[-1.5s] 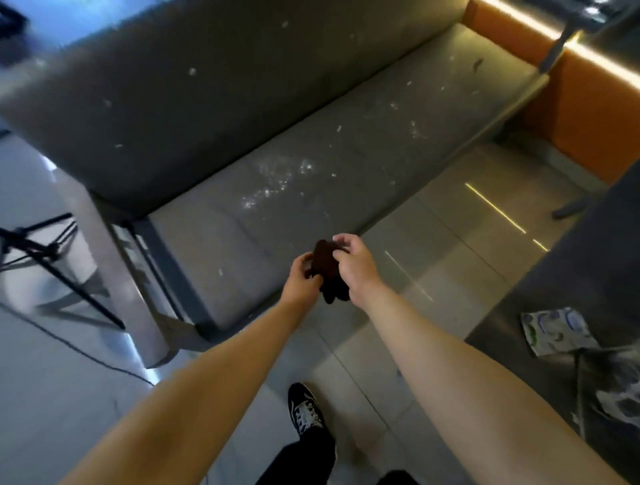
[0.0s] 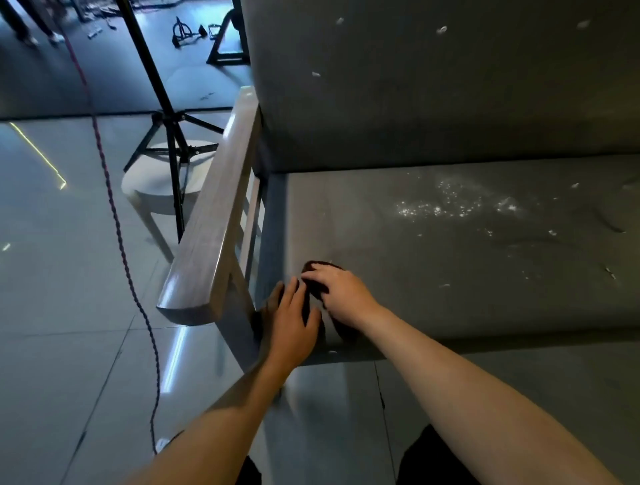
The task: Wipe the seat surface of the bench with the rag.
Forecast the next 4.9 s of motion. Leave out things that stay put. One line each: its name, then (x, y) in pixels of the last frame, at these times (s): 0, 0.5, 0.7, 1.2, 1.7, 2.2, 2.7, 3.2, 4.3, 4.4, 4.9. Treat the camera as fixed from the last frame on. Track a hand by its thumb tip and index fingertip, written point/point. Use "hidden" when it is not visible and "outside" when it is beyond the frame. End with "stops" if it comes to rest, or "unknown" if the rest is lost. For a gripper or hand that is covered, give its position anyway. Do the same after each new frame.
dark maroon rag: (320, 279) (316, 276) (358, 255) (349, 252) (337, 254) (348, 249) (347, 265) (323, 292) (343, 326) (369, 316) (366, 319)
left hand: (314, 302)/(302, 274) (315, 305)/(299, 278) (316, 305)/(301, 278) (312, 298)/(307, 281) (313, 297)/(307, 277) (312, 298)/(305, 278) (312, 297)/(308, 278) (310, 304)/(310, 283) (321, 326)/(316, 300) (320, 325)/(316, 299) (322, 330)/(315, 301)
right hand: (322, 287)/(304, 271) (322, 283)/(309, 266) (371, 267)/(355, 247) (351, 256)/(347, 247) (339, 247)/(342, 248) (352, 254)/(347, 248) (353, 270)/(344, 259) (324, 302)/(323, 288) (341, 334)/(340, 319) (373, 326)/(372, 311) (370, 321)/(368, 307)

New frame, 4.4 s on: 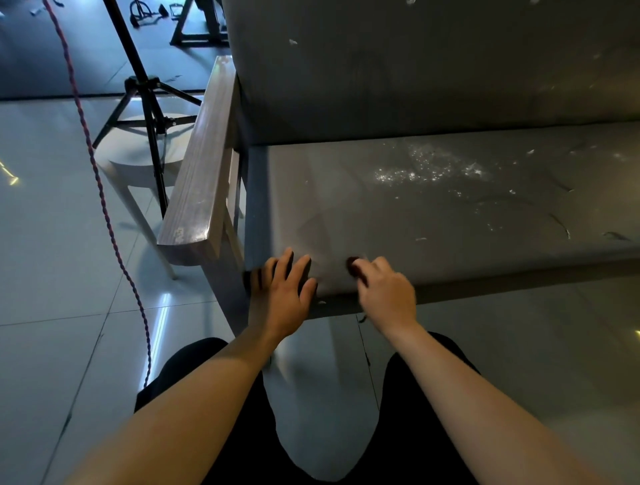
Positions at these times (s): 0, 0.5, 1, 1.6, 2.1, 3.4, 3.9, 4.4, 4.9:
dark maroon rag: (355, 268) (352, 270) (339, 275) (359, 267) (319, 288) (300, 325) (306, 319) (303, 317) (311, 315)
left hand: (310, 279)/(304, 257) (312, 283)/(304, 258) (312, 284)/(304, 259) (313, 286)/(304, 260) (297, 290)/(301, 263) (283, 303)/(288, 274) stops
right hand: (359, 276)/(358, 263) (356, 271)/(354, 260) (341, 274)/(340, 266) (364, 264)/(360, 258) (319, 293)/(318, 281) (303, 325)/(305, 312) (309, 316)/(315, 306) (298, 323)/(302, 308) (313, 319)/(317, 302)

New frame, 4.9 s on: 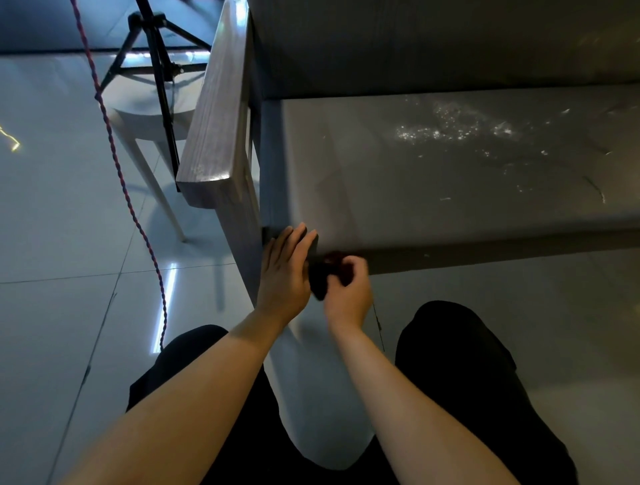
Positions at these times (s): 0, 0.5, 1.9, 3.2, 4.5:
dark maroon rag: (330, 272) (354, 267) (337, 271) (348, 241) (450, 230)
left hand: (303, 262)/(308, 232) (300, 262)/(308, 232) (301, 264)/(308, 233) (320, 235)/(325, 224) (397, 253)/(399, 220)
right hand: (332, 276)/(337, 259) (364, 268)/(371, 254) (344, 270)/(351, 256) (352, 255)/(341, 233) (430, 235)/(431, 226)

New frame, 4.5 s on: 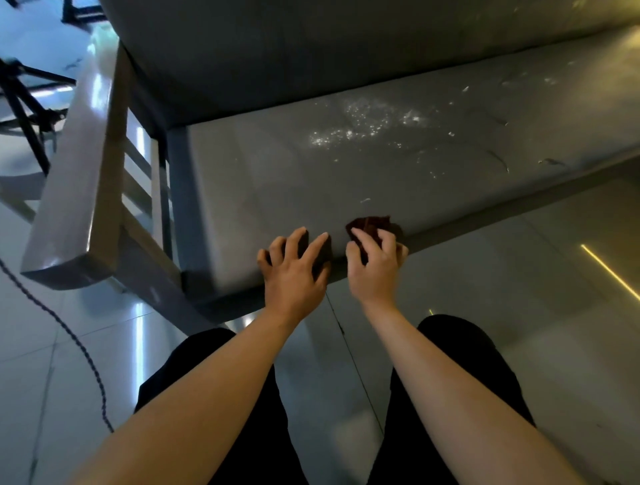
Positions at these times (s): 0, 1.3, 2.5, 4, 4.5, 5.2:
dark maroon rag: (371, 233) (374, 267) (393, 250) (231, 204) (219, 194) (222, 169)
left hand: (326, 266)/(321, 233) (325, 266)/(325, 237) (321, 267)/(322, 237) (228, 222)/(194, 204) (211, 222)/(192, 209) (216, 180)/(205, 165)
right hand: (352, 243)/(354, 232) (381, 256)/(390, 253) (403, 240)/(416, 245) (239, 212)/(220, 201) (224, 197)/(207, 191) (230, 179)/(210, 169)

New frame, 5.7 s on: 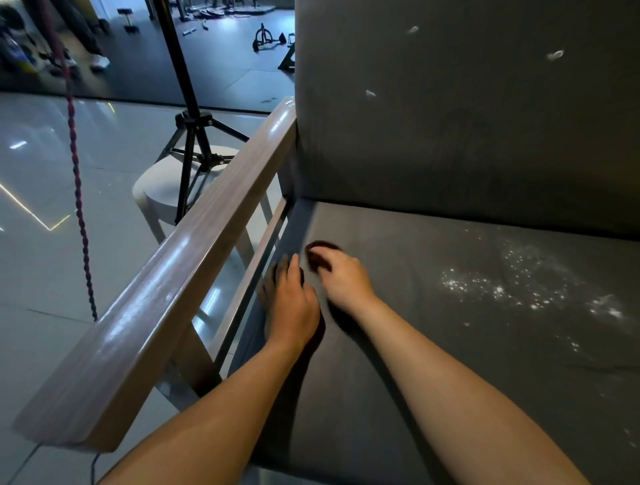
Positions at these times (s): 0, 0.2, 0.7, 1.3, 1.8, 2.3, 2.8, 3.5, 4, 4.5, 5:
dark maroon rag: (322, 256) (325, 263) (354, 258) (344, 285) (367, 267) (277, 274) (325, 258) (292, 235) (325, 263) (361, 232) (299, 216)
left hand: (305, 280)/(295, 252) (304, 288)/(298, 254) (310, 289)/(305, 261) (319, 293)/(319, 260) (382, 301)/(385, 271) (283, 300)/(289, 271) (339, 292)/(339, 262) (316, 242)/(311, 225) (332, 273)/(328, 249) (317, 242)/(304, 225) (310, 242)/(301, 222)
right hand: (322, 268)/(313, 246) (340, 281)/(320, 255) (366, 271)/(354, 256) (347, 272)/(348, 256) (394, 260)/(386, 252) (374, 283)/(369, 269) (375, 266)/(373, 244) (380, 257)/(378, 234) (349, 256)/(348, 245) (373, 225)/(369, 216) (311, 227)/(293, 215)

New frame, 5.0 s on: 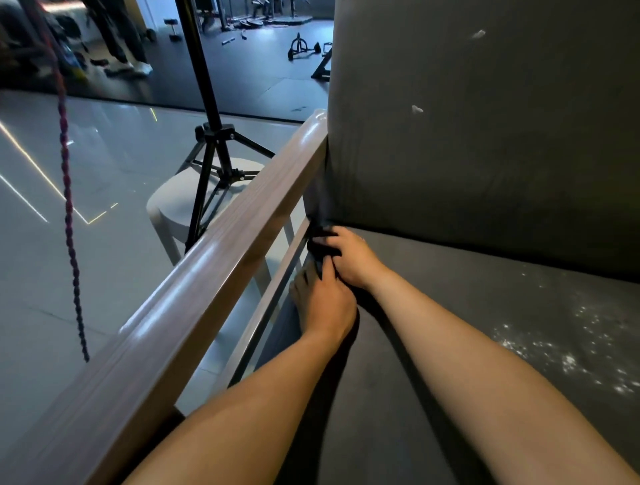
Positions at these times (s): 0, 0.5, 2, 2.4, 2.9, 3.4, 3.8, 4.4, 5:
dark maroon rag: (323, 243) (329, 240) (422, 326) (462, 322) (503, 357) (562, 411) (540, 412) (537, 403) (518, 403)
left hand: (333, 276)/(325, 251) (340, 283)/(325, 249) (405, 336)/(408, 305) (405, 371)/(399, 325) (413, 393)/(415, 344) (458, 435)/(453, 381) (472, 450)/(467, 397) (473, 452)/(463, 399) (480, 462)/(468, 405)
right hand: (335, 257)/(317, 241) (329, 254)/(321, 239) (422, 348)/(405, 327) (459, 346)/(454, 309) (507, 388)/(506, 344) (584, 455)/(564, 400) (549, 446)/(536, 392) (532, 432)/(529, 379) (506, 429)/(517, 378)

